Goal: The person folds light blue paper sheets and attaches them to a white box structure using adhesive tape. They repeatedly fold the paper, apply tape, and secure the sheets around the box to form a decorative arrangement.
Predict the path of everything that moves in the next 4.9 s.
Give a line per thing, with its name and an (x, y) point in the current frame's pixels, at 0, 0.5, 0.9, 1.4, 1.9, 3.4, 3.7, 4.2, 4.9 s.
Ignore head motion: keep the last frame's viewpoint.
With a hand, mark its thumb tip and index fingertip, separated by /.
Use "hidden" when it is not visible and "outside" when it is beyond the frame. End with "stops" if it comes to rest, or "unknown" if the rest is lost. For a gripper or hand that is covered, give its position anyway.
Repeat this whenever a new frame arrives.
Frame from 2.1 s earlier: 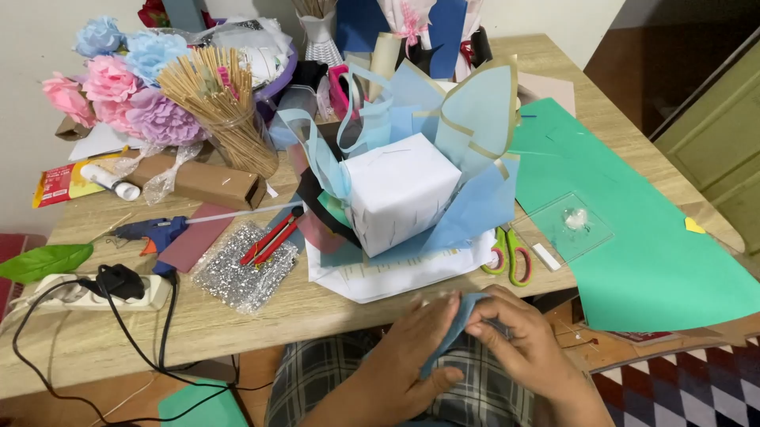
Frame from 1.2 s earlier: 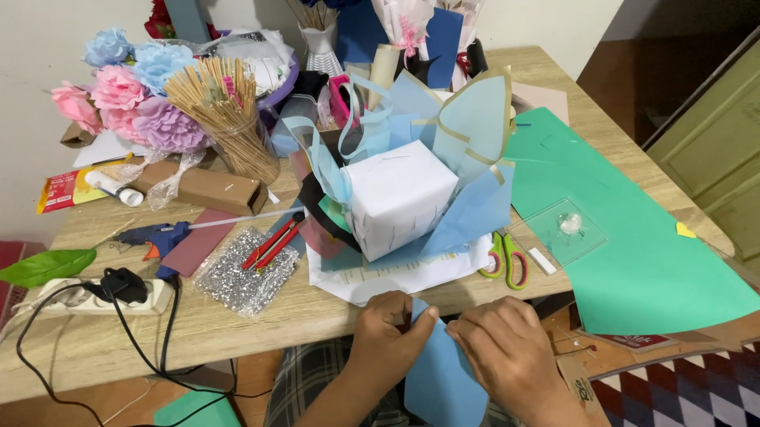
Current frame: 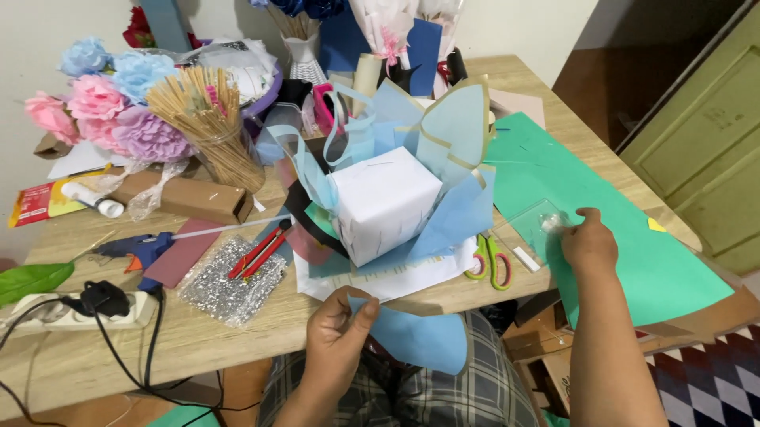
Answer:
folded light blue paper sheet with gold edge: (416, 338) (445, 324) (504, 284) (418, 240) (417, 254) (423, 271) (419, 271) (425, 276) (462, 283)
left hand: (372, 301)/(371, 310) (434, 372)/(426, 364) (427, 372)/(416, 287) (419, 320)/(430, 301) (423, 323)/(444, 309) (421, 313)/(399, 347) (413, 310)/(394, 344) (411, 308)/(332, 276) (430, 343)/(449, 308)
right hand: (577, 231)/(582, 216) (462, 339)/(455, 328) (509, 339)/(493, 335) (425, 359)/(444, 313) (438, 319)/(446, 292) (433, 316)/(440, 310) (454, 312)/(455, 313) (471, 307)/(473, 303) (461, 321)/(455, 320)

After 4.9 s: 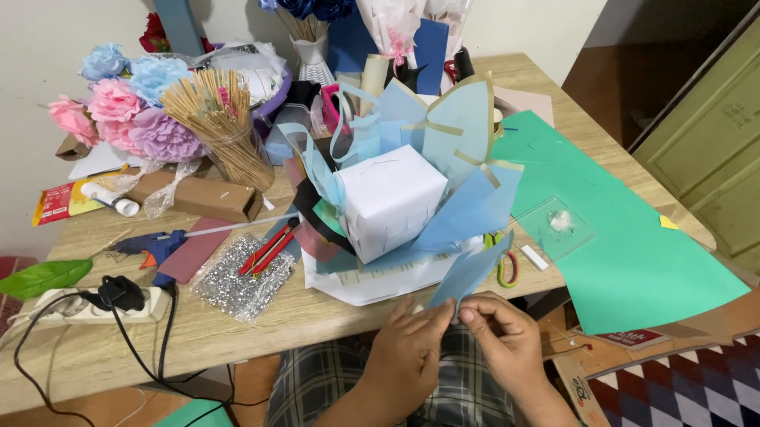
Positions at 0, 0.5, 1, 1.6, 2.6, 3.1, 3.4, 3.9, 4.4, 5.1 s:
folded light blue paper sheet with gold edge: (465, 276) (465, 280) (472, 295) (471, 268) (451, 298) (444, 298) (434, 302) stops
left hand: (434, 335)/(452, 301) (446, 329)/(453, 308) (470, 355)/(470, 323) (431, 317)/(445, 335) (426, 320)/(434, 348) (427, 317)/(457, 306) (424, 315)/(444, 334) (433, 318)/(458, 308) (440, 320)/(458, 309) (438, 319)/(457, 324)
right hand: (465, 314)/(458, 312) (461, 323)/(461, 321) (490, 308)/(488, 298) (459, 342)/(454, 334) (441, 340)/(447, 332) (450, 334)/(450, 326) (449, 339)/(448, 323) (443, 341)/(449, 334) (446, 339)/(458, 345) (446, 339)/(463, 354)

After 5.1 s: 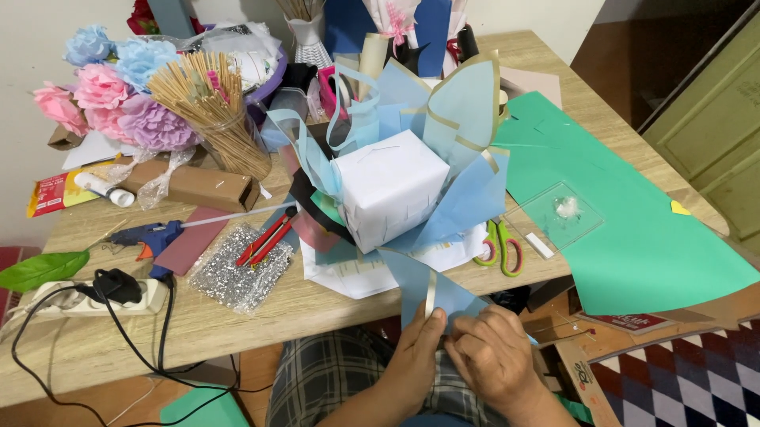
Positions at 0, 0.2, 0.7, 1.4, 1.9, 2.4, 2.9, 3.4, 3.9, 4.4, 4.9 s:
folded light blue paper sheet with gold edge: (439, 295) (449, 299) (440, 294) (443, 295) (437, 290) (439, 293) (438, 294) (436, 293) (434, 294) (433, 294) (415, 291)
left hand: (439, 310)/(459, 315) (417, 303)/(432, 327) (429, 309)/(449, 300) (434, 306)/(454, 297) (420, 301)/(437, 286) (433, 309)/(451, 298) (433, 308)/(454, 299) (432, 308)/(452, 299) (412, 303)/(433, 314) (426, 313)/(443, 311) (444, 310)/(427, 285)
right hand: (447, 331)/(465, 347) (455, 330)/(473, 350) (445, 329)/(459, 328) (444, 329)/(457, 329) (443, 325)/(462, 333) (444, 331)/(457, 330) (446, 332)/(464, 339) (446, 332)/(461, 337) (441, 327)/(465, 341) (459, 307)/(459, 304) (466, 291)/(461, 282)

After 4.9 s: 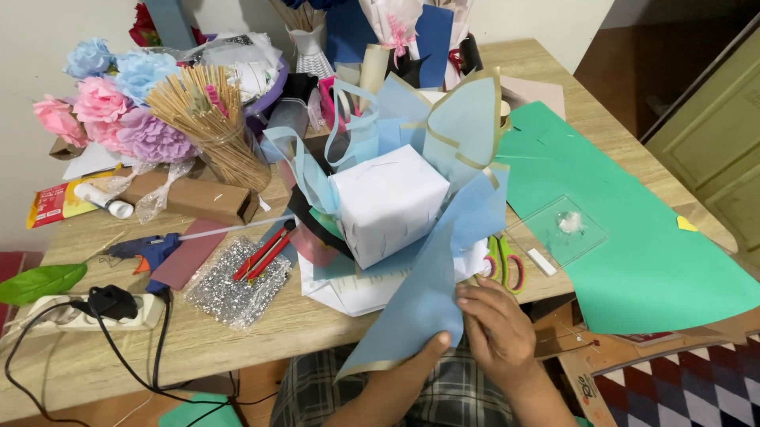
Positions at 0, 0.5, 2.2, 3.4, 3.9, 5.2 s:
folded light blue paper sheet with gold edge: (416, 311) (422, 291) (429, 304) (426, 305) (424, 314) (428, 315)
left hand: (445, 331)/(428, 303) (447, 315)/(440, 303) (453, 349)/(409, 323) unknown
right hand: (468, 312)/(463, 304) (457, 323)/(466, 310) (478, 318)/(481, 323) (469, 325)/(470, 322) (478, 325)/(480, 327) (472, 329)/(475, 336)

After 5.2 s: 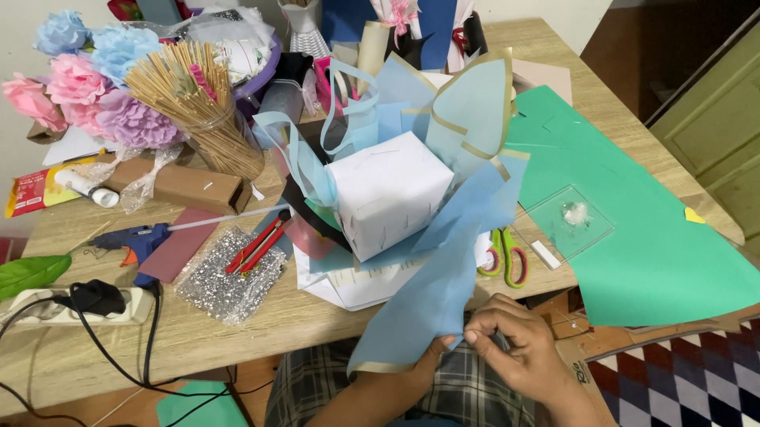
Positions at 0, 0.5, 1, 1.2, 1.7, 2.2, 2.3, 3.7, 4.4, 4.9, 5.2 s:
folded light blue paper sheet with gold edge: (422, 313) (425, 313) (436, 314) (447, 316) (437, 312) (429, 306) (423, 302) (426, 312) (422, 320) stops
left hand: (450, 337)/(426, 309) (451, 339)/(419, 306) (443, 339)/(423, 298) (449, 338)/(437, 303) (437, 332)/(413, 284) (432, 328)/(420, 290) (431, 325)/(425, 300) (437, 330)/(437, 301) (436, 333)/(431, 304) (434, 347)/(425, 312) (438, 352)/(433, 316)
right hand: (467, 330)/(470, 337) (476, 327)/(478, 331) (528, 295)/(531, 301) (536, 290)/(539, 295) (604, 205)/(604, 210) (576, 229)/(584, 244) (579, 224)/(585, 229) (484, 303)/(481, 293) (482, 310)/(477, 302) (482, 321)/(479, 319) (487, 317)/(485, 318)

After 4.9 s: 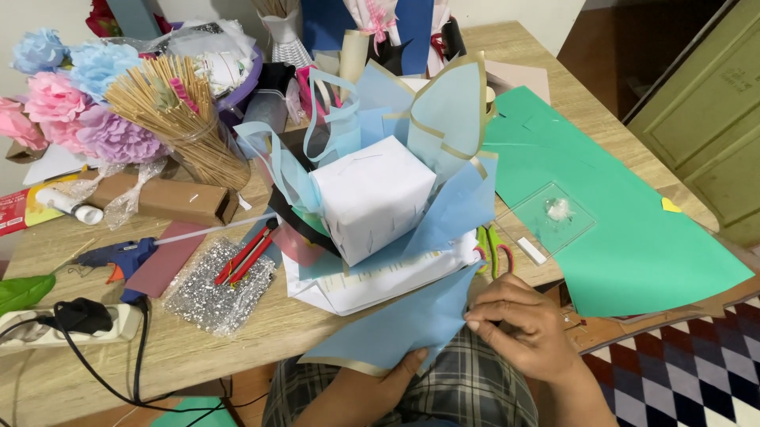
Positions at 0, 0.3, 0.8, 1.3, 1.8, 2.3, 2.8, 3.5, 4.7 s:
folded light blue paper sheet with gold edge: (406, 327) (411, 326) (417, 322) (423, 319) (423, 315) (417, 309) (418, 307) (442, 312) (460, 338)
left hand: (423, 347)/(414, 314) (427, 353)/(422, 317) (427, 350)/(425, 316) (426, 349)/(414, 310) (412, 335)/(391, 292) (411, 330)/(413, 318) (425, 333)/(419, 306) (418, 395)/(443, 387) (425, 334)/(426, 327)
right hand: (468, 319)/(465, 317) (474, 316)/(472, 317) (486, 294)/(485, 301) (502, 272)/(499, 274) (577, 196)/(575, 195) (564, 221)/(568, 223) (458, 318)/(448, 302) (477, 316)/(465, 313) (461, 315)/(468, 293)

